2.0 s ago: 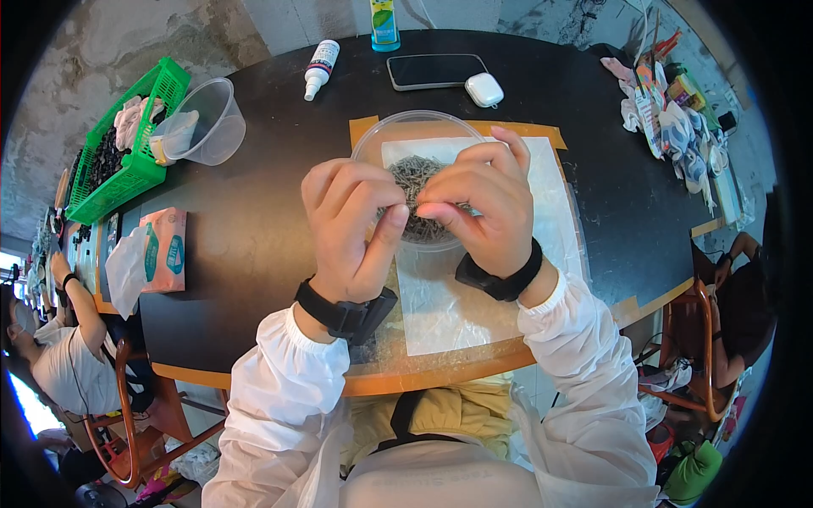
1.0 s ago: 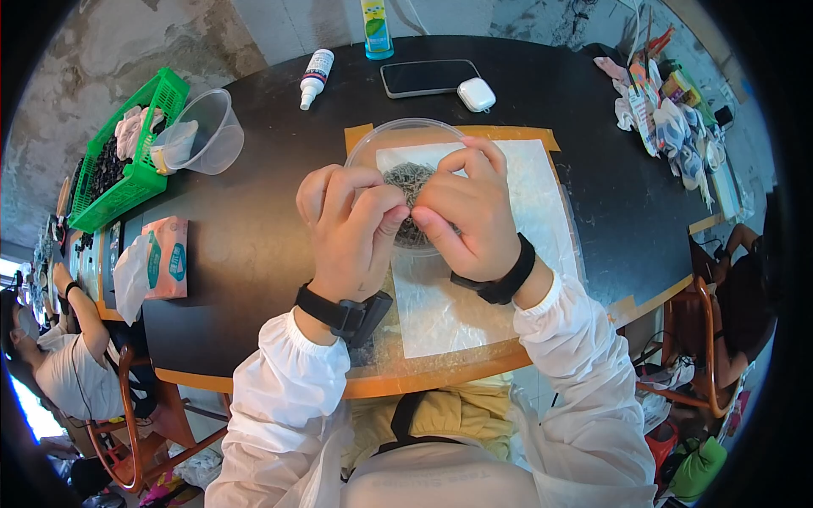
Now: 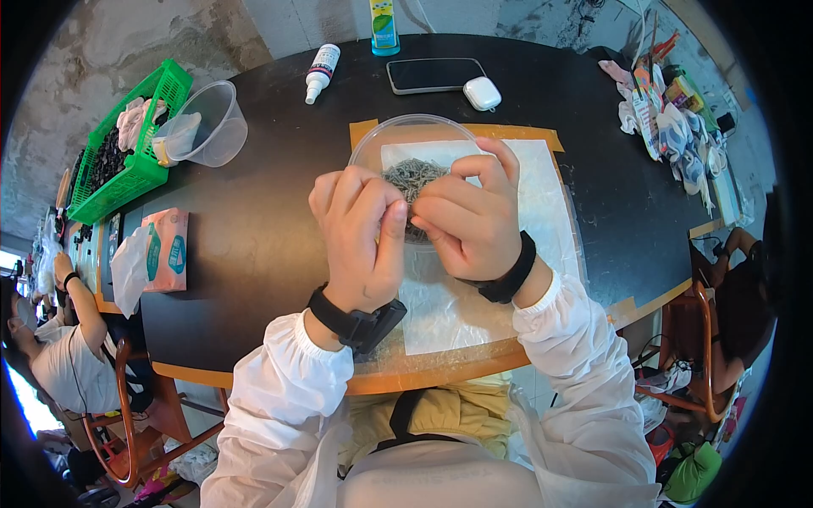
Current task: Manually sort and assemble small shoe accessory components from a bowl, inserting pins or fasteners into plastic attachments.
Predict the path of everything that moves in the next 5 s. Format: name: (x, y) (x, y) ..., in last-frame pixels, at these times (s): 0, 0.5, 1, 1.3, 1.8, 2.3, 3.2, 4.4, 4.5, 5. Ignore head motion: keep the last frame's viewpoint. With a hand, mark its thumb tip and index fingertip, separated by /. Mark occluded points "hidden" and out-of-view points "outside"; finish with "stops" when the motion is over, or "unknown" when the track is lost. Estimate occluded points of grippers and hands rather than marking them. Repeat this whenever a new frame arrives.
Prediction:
small metal pin: (409, 213) (409, 222) (417, 216) (424, 213) (406, 209) (415, 192) (413, 220) hidden hidden hidden
left hand: (405, 207)/(397, 209) (405, 213)/(397, 214) (411, 215)/(396, 208) (419, 212)/(407, 206) (405, 209)/(395, 213) (406, 196)/(399, 198) (408, 216)/(398, 220) (429, 206)/(425, 204) (429, 203)/(422, 199) (412, 198)/(406, 180)
right hand: (420, 218)/(426, 219) (426, 220)/(424, 228) (423, 223)/(427, 214) (430, 217)/(430, 210) (423, 215)/(416, 209) (420, 199)/(420, 198) (425, 222)/(427, 224) (443, 210)/(452, 207) (443, 205)/(449, 202) (445, 194)/(433, 188)

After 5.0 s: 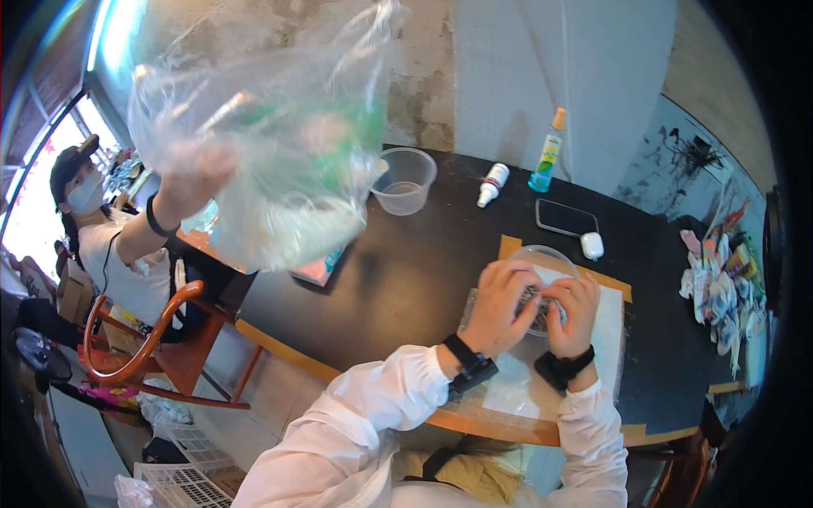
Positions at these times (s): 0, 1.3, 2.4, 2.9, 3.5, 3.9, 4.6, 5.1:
clear plastic bag with pale strips: (273, 152) (401, 303) (729, 352) (729, 355) stops
small tangle of metal pins: hidden hidden hidden hidden hidden hidden (532, 302) (537, 280)
left hand: (535, 300)/(537, 287) (399, 372)/(414, 343) (459, 416)/(478, 420) (455, 418)/(473, 421) (464, 376)/(480, 355) (503, 303)/(513, 286) (519, 307)/(525, 298) (522, 276)/(526, 273)
right hand: (551, 306)/(546, 299) (506, 392)/(517, 358) (694, 409)/(696, 399) (700, 369)/(711, 366) (650, 399)/(664, 392) (587, 369)/(589, 357) (542, 306)/(538, 303) (544, 296)/(548, 287)

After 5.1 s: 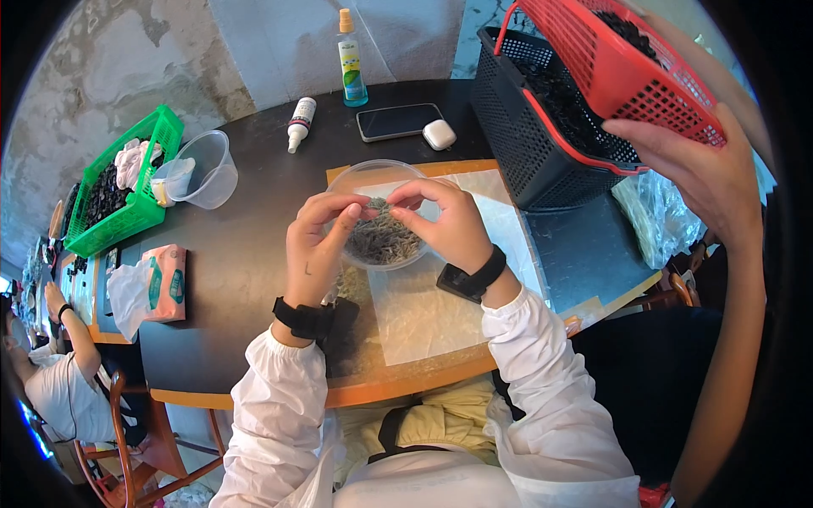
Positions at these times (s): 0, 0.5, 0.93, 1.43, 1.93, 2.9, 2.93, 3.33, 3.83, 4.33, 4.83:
small tangle of metal pins: (377, 204) (392, 284) (408, 366) (408, 377) (408, 386) (391, 387) (391, 390) (392, 376) (396, 375) hidden hidden
left hand: (355, 209)/(362, 202) (333, 184)/(326, 183) (365, 313)/(358, 305) (400, 396)/(400, 390) (402, 386)/(398, 393) (387, 385)/(383, 386) (386, 387)/(383, 389) (388, 379)/(372, 378) (388, 380)/(360, 370) (313, 377)/(308, 372) (256, 157)/(252, 153)
right hand: (396, 218)/(395, 206) (390, 256)/(392, 249) (421, 365)/(421, 359) (417, 384)/(414, 371) (419, 385)/(420, 387) (398, 388)/(399, 386) (401, 390)/(400, 388) (399, 378)/(402, 372) (406, 376)/(412, 372) (427, 360)/(429, 357) (440, 347)/(443, 345)

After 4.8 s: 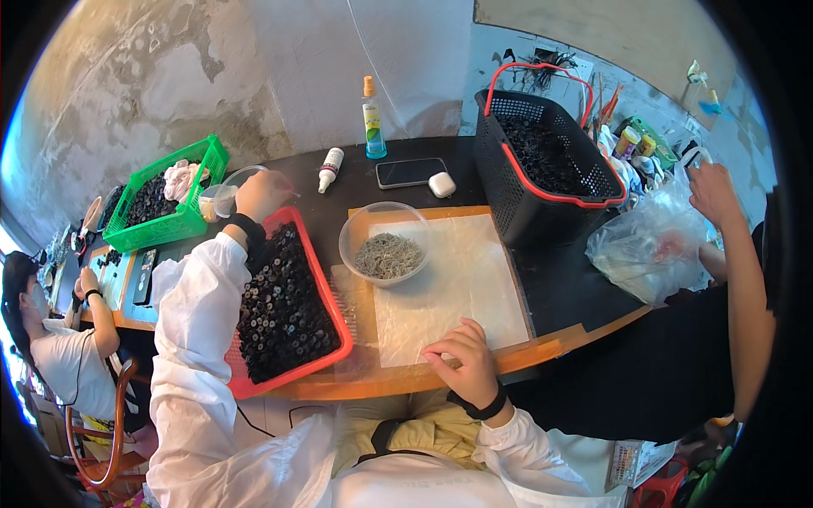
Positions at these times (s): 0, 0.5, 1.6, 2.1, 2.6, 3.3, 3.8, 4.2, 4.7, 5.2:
clear plastic bowl of metal pins: (385, 245) (385, 245) (430, 252) (488, 273) (551, 300) (514, 316) (482, 243) (476, 238) (454, 212) (443, 189)
red tray of black discs: (286, 305) (286, 305) (277, 307) (354, 282) (424, 256) (405, 214) (361, 219) (346, 210) (334, 205) (325, 203)
left hand: (290, 192)/(287, 189) (236, 309)/(224, 266) (220, 368)/(201, 352) (263, 284)/(254, 268) (338, 236)/(342, 210) (329, 186)/(331, 170) (330, 212)/(323, 197) (326, 263)/(347, 246) (306, 256)/(328, 240) (299, 252)/(319, 238)
right hand: (427, 356)/(430, 354) (442, 339)/(440, 331) (476, 251)/(454, 246) (536, 276)/(511, 267) (588, 304)/(569, 289) (550, 317)/(533, 306) (517, 253)/(506, 247) (511, 243)/(504, 237) (486, 210)/(481, 211) (471, 189)/(472, 185)

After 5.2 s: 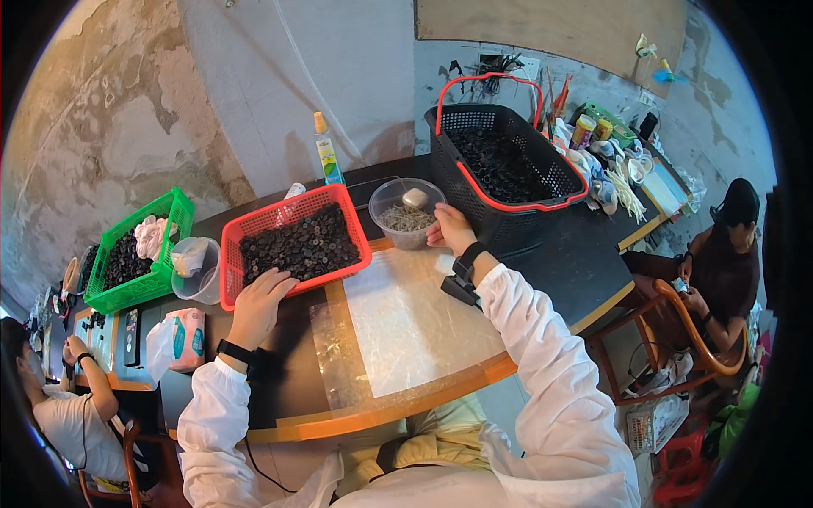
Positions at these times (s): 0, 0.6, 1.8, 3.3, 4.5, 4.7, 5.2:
clear plastic bowl of metal pins: (408, 213) (395, 213) (395, 213) (395, 213) (395, 213) (395, 213) (383, 206)
red tray of black discs: (295, 246) (296, 246) (293, 246) (286, 245) (278, 219) stops
black basket with red handles: (504, 171) (504, 171) (473, 160) stops
handful of black plastic parts: hidden hidden hidden hidden (501, 124) (494, 113) (445, 223)
left hand: (278, 297)/(295, 281) (283, 295)/(293, 281) (331, 327)/(331, 326) (315, 304)/(312, 281) (322, 295)/(322, 281) (408, 269)/(420, 266) (376, 223)/(392, 221)
right hand: (435, 209)/(436, 204) (470, 234)/(480, 232) (542, 158)/(544, 139) (484, 171)/(483, 155) (485, 119)/(485, 118) (481, 106)/(478, 106) (446, 236)/(438, 230)

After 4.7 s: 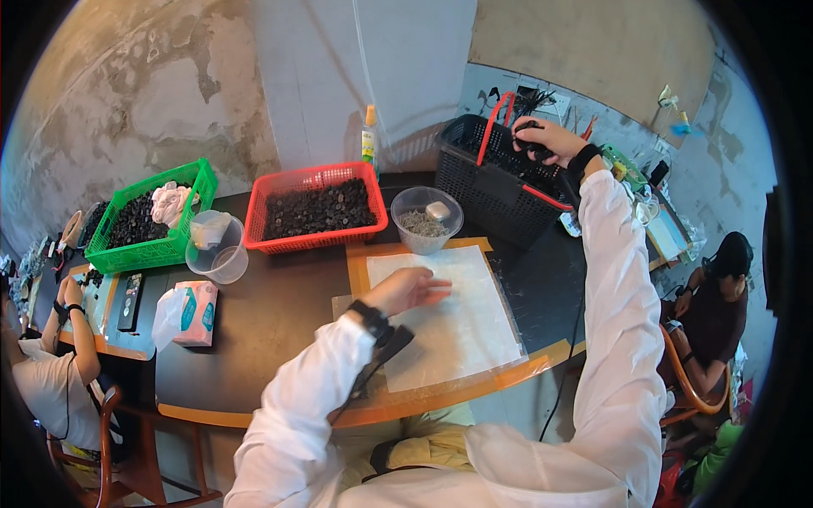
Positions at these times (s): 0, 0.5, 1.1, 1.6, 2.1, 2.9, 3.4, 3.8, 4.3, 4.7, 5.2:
clear plastic bowl of metal pins: (426, 220) (412, 211) (404, 208) stops
handful of black plastic parts: (532, 142) (484, 230) (348, 252) (332, 284) (343, 273) (336, 277) stops
handful of black plastic parts: hidden hidden hidden hidden hidden hidden hidden (517, 172) (528, 149) (382, 231) (345, 242)
left hand: (428, 274)/(437, 273) (400, 227)/(413, 228) (308, 272)/(311, 264) (353, 305)/(317, 252) (371, 311)/(321, 245) (377, 294)/(371, 273) (353, 284)/(349, 274) (343, 288)/(339, 278) (343, 287)/(339, 274) (345, 284)/(339, 266) (345, 285)/(328, 252)
right hand: (518, 133)/(514, 133) (475, 245)/(467, 240) (341, 265)/(342, 254) (334, 302)/(323, 273) (342, 247)/(328, 241) (506, 178)/(510, 169) (506, 185)/(508, 178) (501, 168)/(508, 169) (515, 125)/(514, 139) (361, 207)/(363, 220) (331, 241)/(339, 238)

